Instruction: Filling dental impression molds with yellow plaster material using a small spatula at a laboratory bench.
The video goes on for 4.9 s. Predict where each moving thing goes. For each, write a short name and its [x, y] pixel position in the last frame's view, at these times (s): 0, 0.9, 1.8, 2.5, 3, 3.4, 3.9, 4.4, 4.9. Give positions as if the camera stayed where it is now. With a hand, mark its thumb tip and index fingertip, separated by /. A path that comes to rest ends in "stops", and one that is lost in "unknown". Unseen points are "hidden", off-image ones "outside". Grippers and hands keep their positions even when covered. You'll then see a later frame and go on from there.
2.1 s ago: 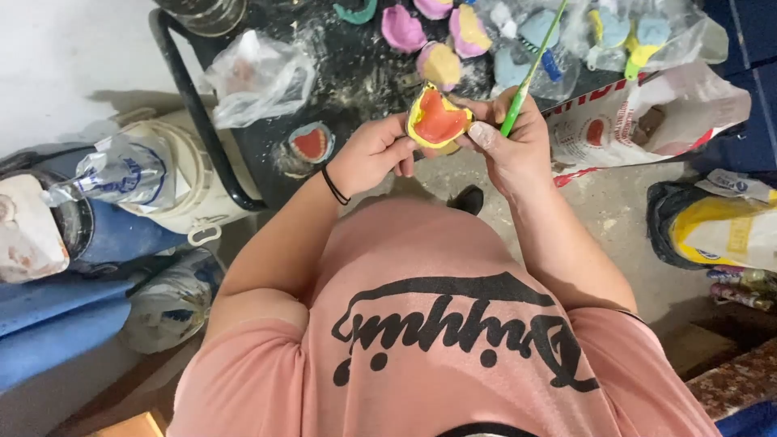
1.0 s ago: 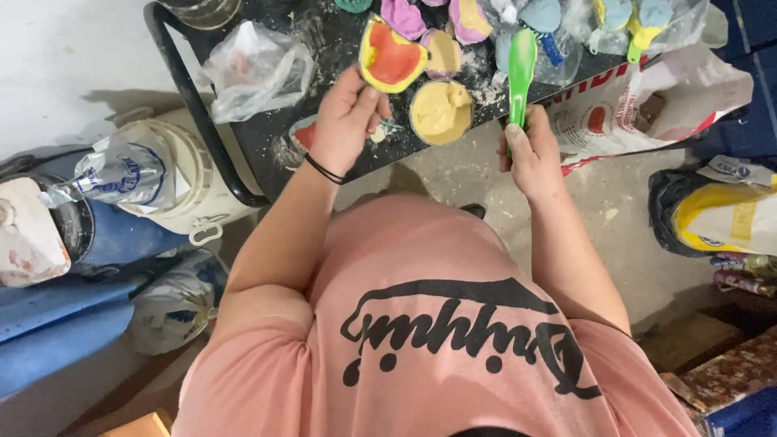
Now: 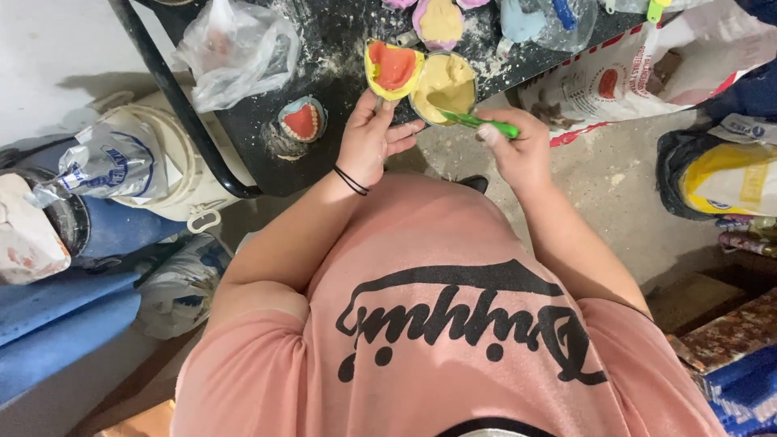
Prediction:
yellow and red dental impression tray: [393, 68] [438, 88] [440, 91] [425, 98] [429, 109] [432, 105] stops
green spatula: [476, 121] [506, 101] [510, 109] [518, 87] [479, 92] [483, 89] stops
left hand: [388, 98]/[391, 84] [421, 116]/[434, 107] [421, 120]/[430, 121] [413, 129]/[421, 133] [414, 135]/[417, 142] [418, 132]/[421, 141] stops
right hand: [477, 124]/[478, 112] [516, 134]/[529, 107] [521, 135]/[528, 110] [535, 98]/[539, 83] [492, 77]/[493, 84] [498, 73]/[500, 79] [497, 68]/[501, 74] stops

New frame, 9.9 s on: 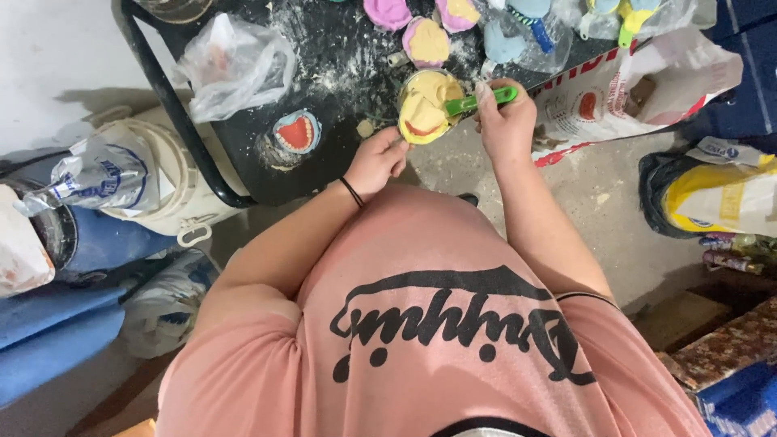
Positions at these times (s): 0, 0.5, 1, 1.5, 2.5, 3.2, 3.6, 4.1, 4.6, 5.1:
yellow and red dental impression tray: [424, 119] [421, 115] [423, 119] [421, 115] [421, 116] [403, 96] [398, 97] [400, 105] [426, 108] [427, 110]
green spatula: [469, 103] [469, 101] [468, 103] [469, 101] [470, 104] [463, 125] [462, 128] [484, 106] [483, 130] [484, 130]
left hand: [407, 141]/[410, 151] [406, 138]/[408, 150] [406, 142]/[409, 151] [406, 138]/[408, 150] [405, 137]/[407, 150] [393, 123]/[405, 117] [389, 126]/[398, 122] [385, 130]/[394, 131] [407, 135]/[412, 149] [409, 136]/[415, 148]
right hand: [481, 86]/[486, 91] [484, 84]/[489, 88] [483, 85]/[487, 91] [484, 84]/[487, 90] [484, 87]/[490, 92] [459, 126]/[458, 117] [486, 119]/[476, 117] [527, 110]/[512, 106] [490, 163]/[497, 139] [495, 158]/[495, 132]

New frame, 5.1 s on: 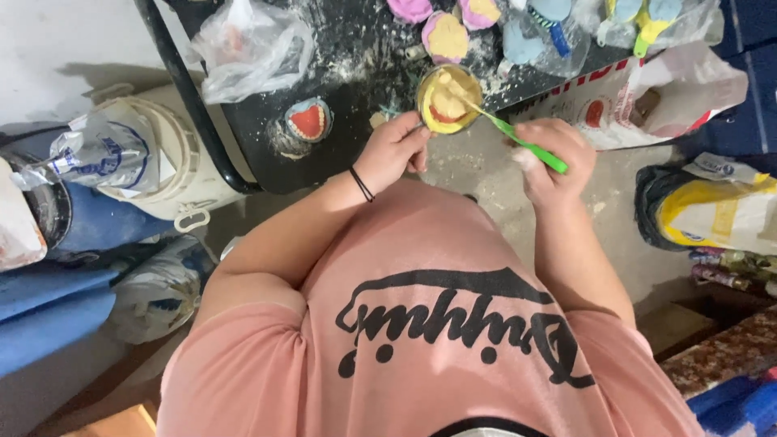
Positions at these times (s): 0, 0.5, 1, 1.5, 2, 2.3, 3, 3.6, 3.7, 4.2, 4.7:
yellow and red dental impression tray: [446, 104] [444, 105] [406, 79] [403, 80] [444, 93] stops
green spatula: [505, 127] [527, 106] [471, 122] [470, 127] [515, 106] [502, 122] [512, 136] [488, 131] [477, 133] [465, 141] [496, 126]
left hand: [426, 130]/[430, 142] [423, 131]/[429, 139] [398, 108]/[405, 99] [396, 109]/[402, 100] [421, 120]/[430, 121] [425, 119]/[428, 142] [422, 122]/[429, 135] [427, 129]/[435, 137] [428, 129]/[436, 136] [430, 126]/[439, 133] [426, 124]/[433, 137]
right hand: [515, 156]/[515, 131] [554, 123]/[543, 109] [471, 130]/[470, 116] [502, 129]/[487, 130] [543, 135]/[547, 113] [505, 153]/[509, 133] [523, 171]/[521, 147] [499, 169]/[496, 147] [488, 164]/[482, 145] [475, 174]/[469, 151] [497, 152]/[495, 131]

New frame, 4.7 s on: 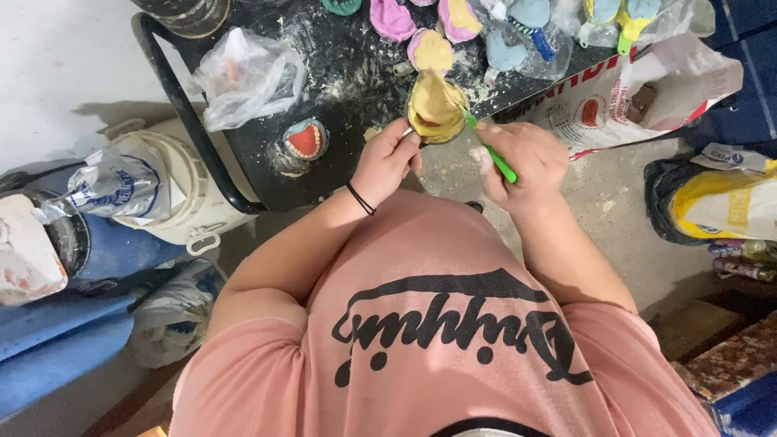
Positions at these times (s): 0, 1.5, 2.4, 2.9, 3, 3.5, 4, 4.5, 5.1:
yellow and red dental impression tray: [432, 107] [435, 104] [430, 98] [432, 97] [433, 97] [425, 94] [422, 94] [427, 95] [429, 98]
green spatula: [478, 130] [495, 106] [496, 124] [434, 142] [434, 142] [479, 139] [501, 128] [504, 114] [497, 105]
left hand: [415, 134]/[423, 146] [416, 132]/[427, 138] [414, 126]/[425, 135] [415, 124]/[426, 130] [413, 125]/[425, 129] [408, 126]/[420, 132] [408, 126]/[418, 133] [411, 126]/[421, 132] [413, 128]/[424, 127]
right hand: [482, 155]/[478, 134] [500, 114]/[501, 103] [505, 145]/[503, 126] [446, 171]/[437, 151] [442, 172]/[435, 152] [491, 165]/[487, 147] [519, 150]/[511, 136] [521, 133]/[515, 119] [517, 121]/[516, 108]

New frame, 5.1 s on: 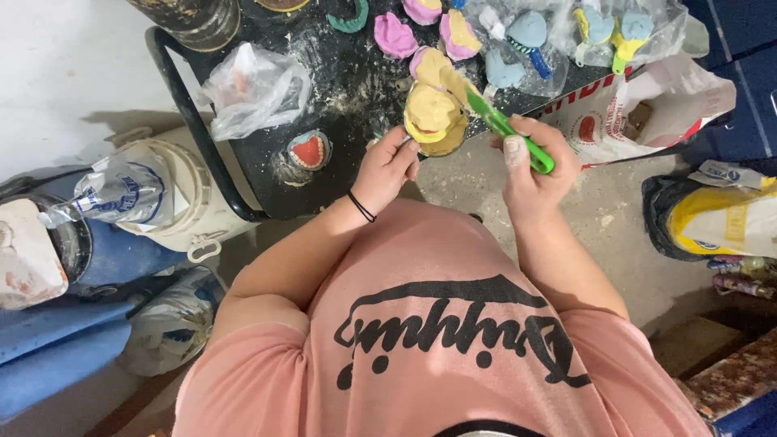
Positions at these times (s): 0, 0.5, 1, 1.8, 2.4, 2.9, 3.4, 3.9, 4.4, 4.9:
yellow and red dental impression tray: [431, 114] [432, 116] [406, 86] outside outside outside outside outside hidden hidden
green spatula: [497, 121] [485, 121] [467, 123] [481, 140] [481, 140] [481, 140] [481, 140] [481, 140] [481, 140] hidden
pink dental impression tray: [395, 35] [395, 35] [395, 35] [395, 35] [395, 35] [395, 35] [395, 35] [405, 50] [452, 118] [489, 144]
left hand: [415, 142]/[426, 141] [415, 143]/[426, 147] [393, 119]/[407, 119] outside outside outside unknown
right hand: [515, 137]/[514, 125] [493, 131]/[491, 119] [483, 124]/[484, 117] [698, 125]/[700, 106] [759, 110]/[755, 100] [740, 89]/[739, 75] [649, 89]/[657, 67] [575, 127]/[586, 105] [510, 147]/[522, 107] [505, 158]/[502, 127]

